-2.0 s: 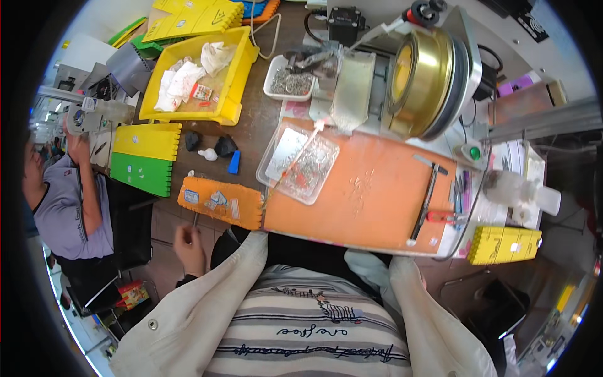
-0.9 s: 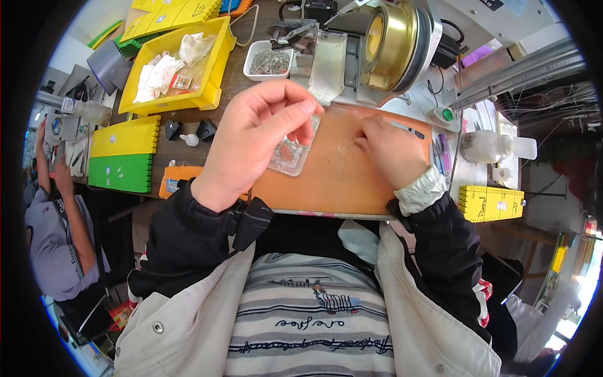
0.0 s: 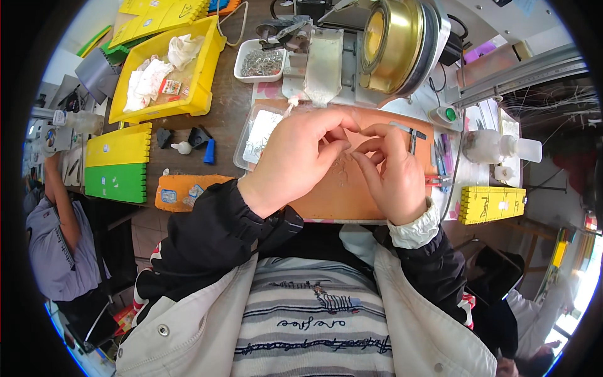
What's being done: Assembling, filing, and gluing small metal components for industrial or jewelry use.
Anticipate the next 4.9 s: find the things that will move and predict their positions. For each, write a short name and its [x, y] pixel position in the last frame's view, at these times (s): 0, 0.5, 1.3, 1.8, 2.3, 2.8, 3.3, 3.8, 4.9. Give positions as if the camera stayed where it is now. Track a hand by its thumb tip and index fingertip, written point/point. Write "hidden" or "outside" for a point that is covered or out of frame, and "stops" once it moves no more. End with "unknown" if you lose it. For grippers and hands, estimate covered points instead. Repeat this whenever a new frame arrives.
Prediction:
left hand: [340, 147]/[352, 132] [358, 164]/[385, 142] [287, 3]/outside [275, 6]/outside [291, 14]/[294, 4] [300, 36]/[298, 29] [301, 32]/[301, 24] [298, 35]/[297, 26] [267, 90]/[249, 35]
right hand: [358, 155]/[367, 146] [368, 174]/[369, 174] [331, 46]/[324, 43] [335, 47]/[326, 56] [331, 50]/[330, 55] [308, 90]/[306, 89] [311, 43]/[309, 45] [304, 46]/[305, 48] [324, 45]/[327, 48]

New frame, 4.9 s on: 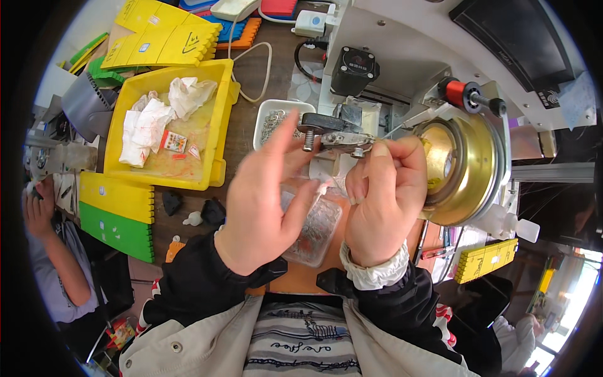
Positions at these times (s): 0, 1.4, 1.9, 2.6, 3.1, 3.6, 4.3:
left hand: [301, 180]/[287, 115] [322, 185]/[315, 144] [298, 164]/[303, 138] [285, 148]/[290, 143] [289, 158]/[294, 154] [272, 139]/[278, 137] [267, 125]/[273, 123]
right hand: [375, 145]/[378, 151] [369, 185]/[359, 173] [366, 271]/[378, 254] [540, 200]/[563, 185] [559, 194]/[558, 189] [525, 178]/[535, 178] [586, 257]/[586, 248]

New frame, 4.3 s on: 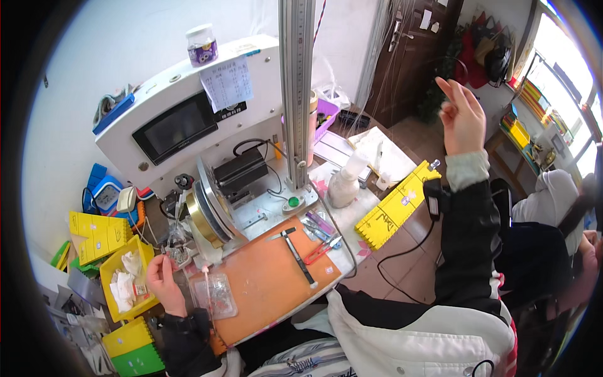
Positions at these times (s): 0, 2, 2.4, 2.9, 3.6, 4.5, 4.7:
thin clear fishing line: hidden [278, 320] [298, 319] [278, 310] [242, 290] [237, 289] [241, 276]
left hand: [165, 259]/[167, 257] [175, 301]/[187, 294] [101, 316]/[102, 302] [125, 326]/[119, 303] [217, 316]/[220, 301] [226, 298]/[227, 285] [213, 297]/[213, 285]
right hand: [454, 83]/[445, 81] [304, 320]/[302, 315] [319, 315]/[317, 311] [363, 268]/[356, 254] [263, 284]/[259, 273] [248, 298]/[239, 278] [268, 275]/[263, 269]

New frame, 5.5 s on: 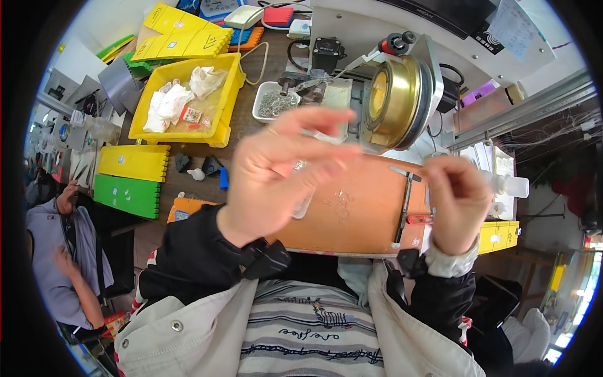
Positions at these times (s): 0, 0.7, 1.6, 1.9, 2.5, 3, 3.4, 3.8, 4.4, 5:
left hand: [332, 168]/[349, 143] [349, 94]/[360, 60] [344, 85]/[347, 79] [281, 85]/[276, 82] [277, 89]/[280, 88] [283, 105]/[297, 66] [286, 107]/[305, 76] [288, 108]/[306, 76] [289, 110]/[304, 74] [295, 108]/[310, 74]
right hand: [426, 170]/[428, 162] [393, 107]/[389, 101] [399, 109]/[395, 101] [427, 119]/[426, 114] [431, 119]/[431, 112] [453, 167]/[454, 159] [491, 152]/[492, 150] [489, 148]/[489, 148] [487, 148]/[487, 147] [465, 147]/[465, 147]

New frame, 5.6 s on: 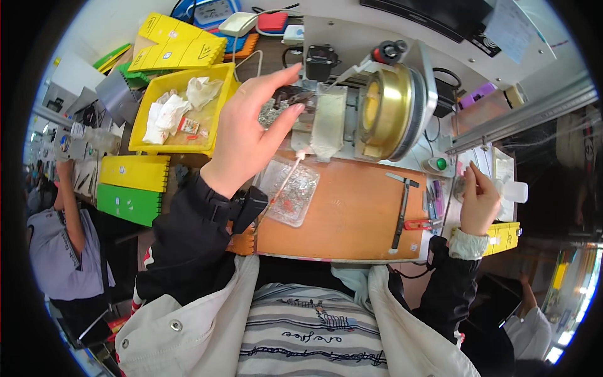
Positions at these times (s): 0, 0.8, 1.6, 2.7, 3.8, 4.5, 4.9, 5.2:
left hand: [295, 108]/[301, 76] [265, 92]/[276, 88] [322, 152]/[321, 103] [304, 133]/[312, 114] [346, 101]/[354, 95] [318, 102]/[324, 96] [301, 99]/[304, 94] [280, 97]/[281, 93]
right hand: [469, 171]/[472, 165] [479, 166]/[504, 154] [439, 150]/[449, 121] [467, 153]/[459, 145] [385, 112]/[375, 99] [438, 140]/[426, 131] [437, 153]/[426, 145] [442, 171]/[433, 162]

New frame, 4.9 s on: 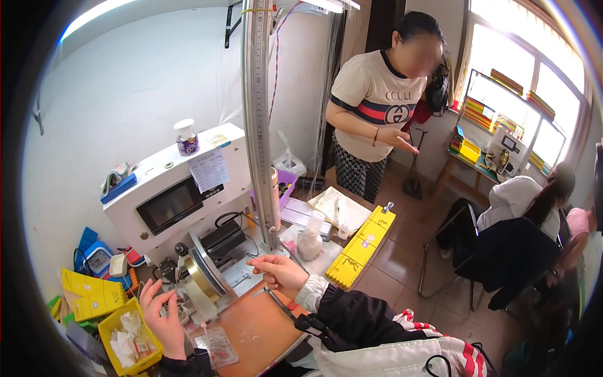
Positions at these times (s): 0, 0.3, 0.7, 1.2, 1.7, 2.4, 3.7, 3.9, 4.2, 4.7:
white tissue: hidden hidden hidden hidden hidden hidden hidden [385, 330] [398, 322] [413, 300]
left hand: [173, 299]/[171, 296] [165, 304]/[164, 302] [153, 306]/[150, 300] [155, 334]/[148, 318] [219, 338]/[219, 320] [261, 334]/[231, 307] [280, 347]/[232, 318] [298, 351]/[274, 327] [371, 328]/[365, 307] [398, 327]/[389, 311]
right hand: [255, 263]/[249, 264] [264, 268]/[258, 269] [342, 292]/[341, 294] [375, 333]/[375, 332] [375, 348]/[366, 345] [377, 342]/[379, 340] [379, 347]/[375, 347] [386, 324]/[385, 321] [410, 302]/[404, 302] [429, 280]/[424, 276]

